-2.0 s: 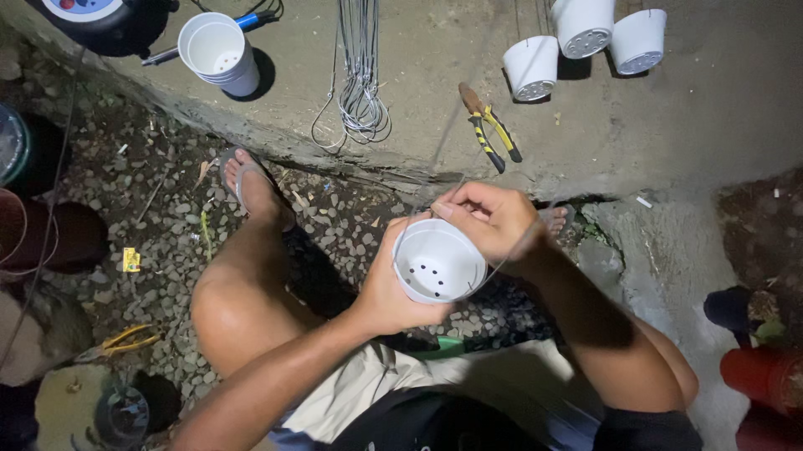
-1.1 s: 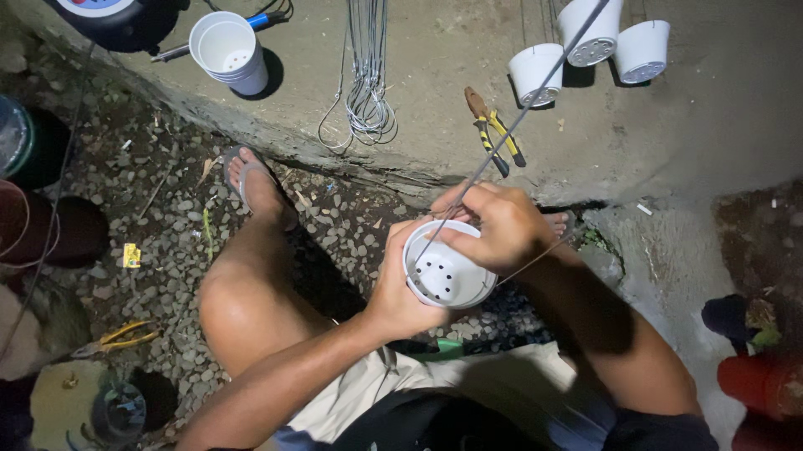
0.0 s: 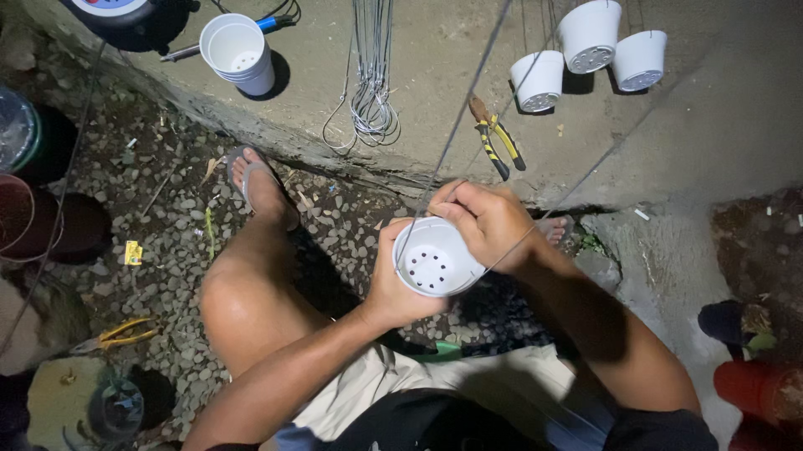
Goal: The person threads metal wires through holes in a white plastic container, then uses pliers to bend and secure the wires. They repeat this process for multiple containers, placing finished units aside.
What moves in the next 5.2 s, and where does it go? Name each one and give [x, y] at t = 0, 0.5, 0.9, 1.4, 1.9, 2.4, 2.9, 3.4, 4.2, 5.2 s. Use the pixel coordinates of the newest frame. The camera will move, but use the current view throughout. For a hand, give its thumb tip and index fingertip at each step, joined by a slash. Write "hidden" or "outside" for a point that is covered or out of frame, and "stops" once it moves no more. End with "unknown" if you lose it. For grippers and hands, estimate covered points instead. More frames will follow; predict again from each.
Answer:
white plastic pot with hanging wires: [439, 257] [433, 249] [412, 272] [398, 276] [406, 284] [435, 266] [440, 251] [446, 257] [445, 259] [422, 218]
left hand: [447, 290]/[416, 226] [448, 288]/[417, 213] [377, 300]/[436, 235] [337, 268]/[443, 260] [355, 298]/[444, 270] [420, 313]/[442, 235] [451, 307]/[431, 211] [445, 310]/[439, 222] [448, 299]/[437, 226] [448, 265]/[409, 188]
right hand: [444, 208]/[440, 206] [449, 205]/[437, 202] [467, 256]/[456, 243] [459, 289]/[460, 265] [460, 281]/[466, 268] [481, 248]/[472, 229] [444, 239]/[456, 208] [440, 228]/[451, 208] [445, 204]/[448, 205] [475, 155]/[504, 128]

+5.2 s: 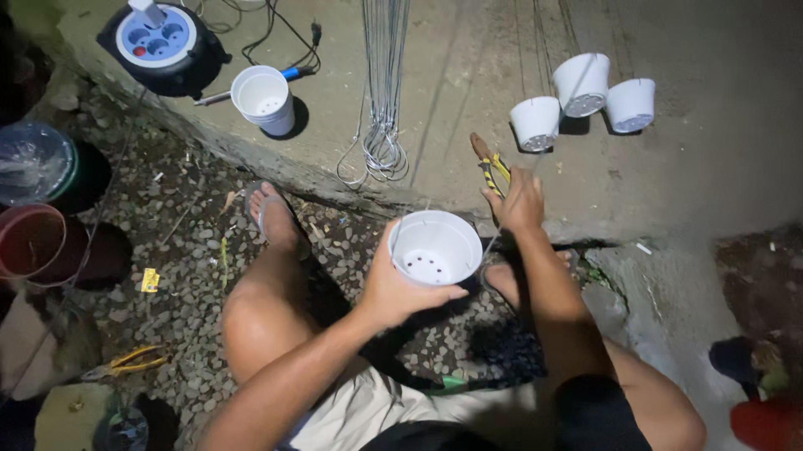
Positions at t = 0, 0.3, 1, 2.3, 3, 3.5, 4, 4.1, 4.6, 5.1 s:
white plastic pot with hanging wires: [435, 249] [437, 253] [440, 260] [444, 270] [443, 272] [446, 276] [443, 277] [443, 277] [444, 274] [442, 270]
rusty pliers with yellow-black handles: [492, 168] [495, 171] [527, 231] [494, 244] stops
left hand: [459, 294]/[424, 221] [458, 299]/[426, 225] [460, 307]/[429, 230] [469, 319]/[436, 239] [466, 322]/[439, 244] [468, 325]/[441, 244] [457, 320]/[438, 241] [456, 319]/[440, 241] [460, 319]/[441, 241] [451, 308]/[436, 240]
right hand: [484, 191]/[513, 167] [491, 187]/[509, 178] [563, 250]/[550, 225] [547, 281]/[535, 244] [542, 249]/[527, 222] [546, 251]/[535, 237] [544, 255]/[540, 241] [543, 262]/[542, 245] [540, 265]/[540, 241] [526, 278]/[529, 238]

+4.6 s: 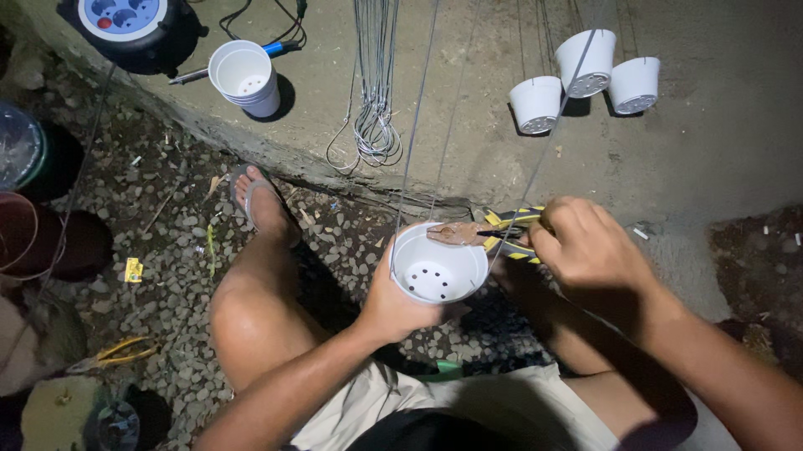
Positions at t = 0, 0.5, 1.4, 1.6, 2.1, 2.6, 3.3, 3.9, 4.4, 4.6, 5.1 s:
white plastic pot with hanging wires: [438, 263] [436, 259] [443, 268] [444, 269] [446, 272] [448, 271] [446, 273] stops
rusty pliers with yellow-black handles: [493, 233] [494, 231] [519, 240] [512, 230] [502, 239] [500, 236] [498, 239] stops
left hand: [455, 309]/[434, 229] [446, 298]/[429, 227] [464, 318]/[438, 234] [462, 318]/[434, 236] [468, 322]/[438, 240] [475, 323]/[475, 260] [462, 321]/[437, 242] [452, 314]/[439, 243] [450, 321]/[438, 245] [463, 323]/[438, 245] [453, 318]/[439, 244]
right hand: [537, 253]/[538, 228] [523, 266]/[527, 225] [533, 280]/[509, 248] [527, 283]/[515, 229] [539, 265]/[503, 232] [532, 266]/[496, 230] [548, 273]/[491, 229] [537, 258]/[493, 240] [556, 265]/[503, 249] [558, 269]/[503, 244] [550, 275]/[502, 239]

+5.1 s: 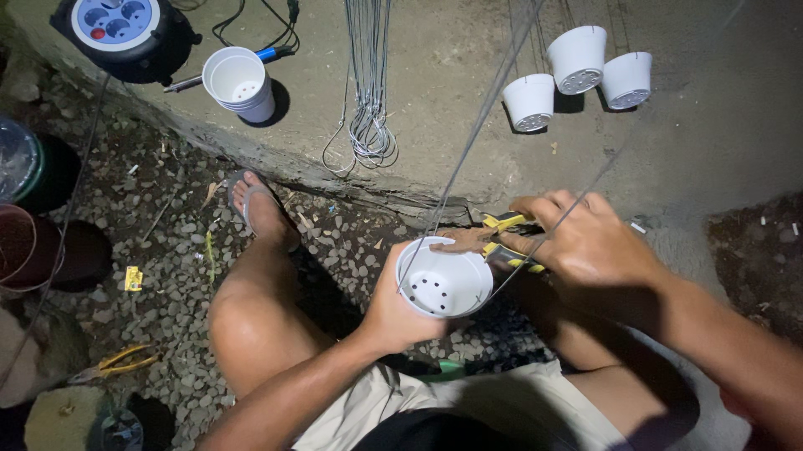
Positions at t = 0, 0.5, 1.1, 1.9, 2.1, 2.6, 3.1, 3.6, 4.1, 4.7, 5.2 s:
white plastic pot with hanging wires: [444, 277] [443, 277] [444, 276] [443, 278] [443, 280] [442, 272] [438, 259] [446, 223] [435, 251] [421, 252] [435, 266]
rusty pliers with yellow-black handles: [493, 239] [494, 239] [494, 236] [492, 236] [492, 236] [516, 226] [476, 184] [522, 181] [536, 236] [530, 245] [511, 225]
left hand: [452, 316]/[435, 242] [448, 314]/[433, 244] [450, 316]/[432, 241] [448, 316]/[431, 245] [452, 315]/[434, 246] [445, 313]/[430, 233] [443, 313]/[447, 234] [431, 266]/[402, 182] [462, 315]/[413, 202] [449, 303]/[437, 237] [445, 315]/[430, 233]
right hand: [547, 270]/[498, 236] [548, 273]/[498, 232] [545, 266]/[512, 226] [539, 263]/[522, 233] [537, 263]/[517, 231] [546, 268]/[514, 224] [489, 223]/[449, 209] [508, 227]/[481, 193] [480, 278]/[488, 230] [479, 258]/[491, 232] [553, 242]/[542, 214]

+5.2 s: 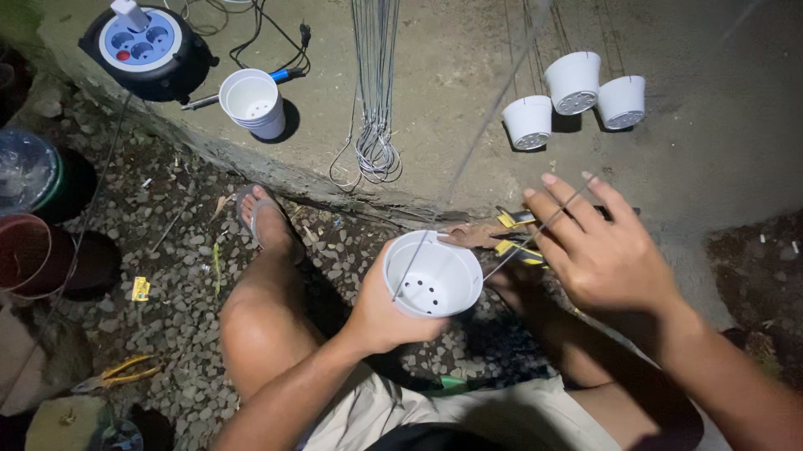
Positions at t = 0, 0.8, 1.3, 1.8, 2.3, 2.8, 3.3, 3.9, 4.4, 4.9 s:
white plastic pot with hanging wires: [433, 273] [434, 273] [437, 275] [433, 277] [436, 280] [442, 288] [436, 283] stops
rusty pliers with yellow-black handles: [504, 234] [495, 244] [493, 250] [494, 247] [497, 250] [503, 255] [500, 254] [510, 262] [512, 243] [505, 248]
left hand: [442, 320]/[428, 242] [440, 319]/[429, 242] [449, 323]/[433, 246] [442, 321]/[435, 249] [440, 322]/[437, 252] [442, 332]/[446, 257] stops
right hand: [544, 250]/[533, 224] [539, 262]/[538, 236] [549, 286]/[541, 256] [537, 254]/[522, 233] [547, 261]/[542, 246] [555, 278]/[542, 256] [544, 261]/[532, 242] [509, 307]/[492, 296] [542, 262]/[513, 236] [536, 274]/[498, 240]

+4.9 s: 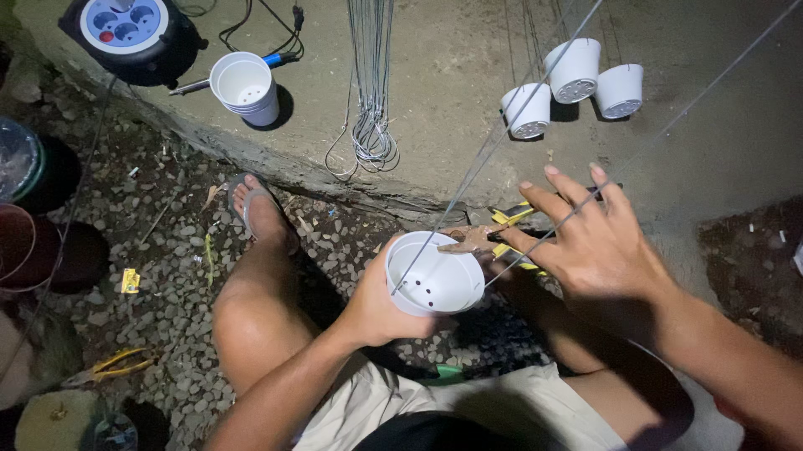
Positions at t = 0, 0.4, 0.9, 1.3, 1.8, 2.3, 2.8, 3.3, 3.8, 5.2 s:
rusty pliers with yellow-black handles: [503, 236] [497, 236] [499, 239] [501, 241] [503, 246] [504, 250] [504, 246] [504, 252] stops
left hand: [435, 319]/[437, 247] [437, 319]/[436, 247] [434, 325]/[437, 247] [432, 330]/[437, 252] [432, 335]/[442, 255] [434, 336]/[442, 256] [432, 338]/[447, 261] [431, 337]/[447, 263] [433, 338]/[446, 261] [434, 330]/[439, 255]
right hand: [534, 262]/[496, 227] [531, 285]/[498, 225] [534, 276]/[504, 232] [534, 263]/[503, 234] [526, 289]/[506, 244] [543, 289]/[519, 249] [540, 263]/[513, 234] [540, 282]/[518, 240] [546, 290]/[508, 244] [540, 291]/[518, 249]

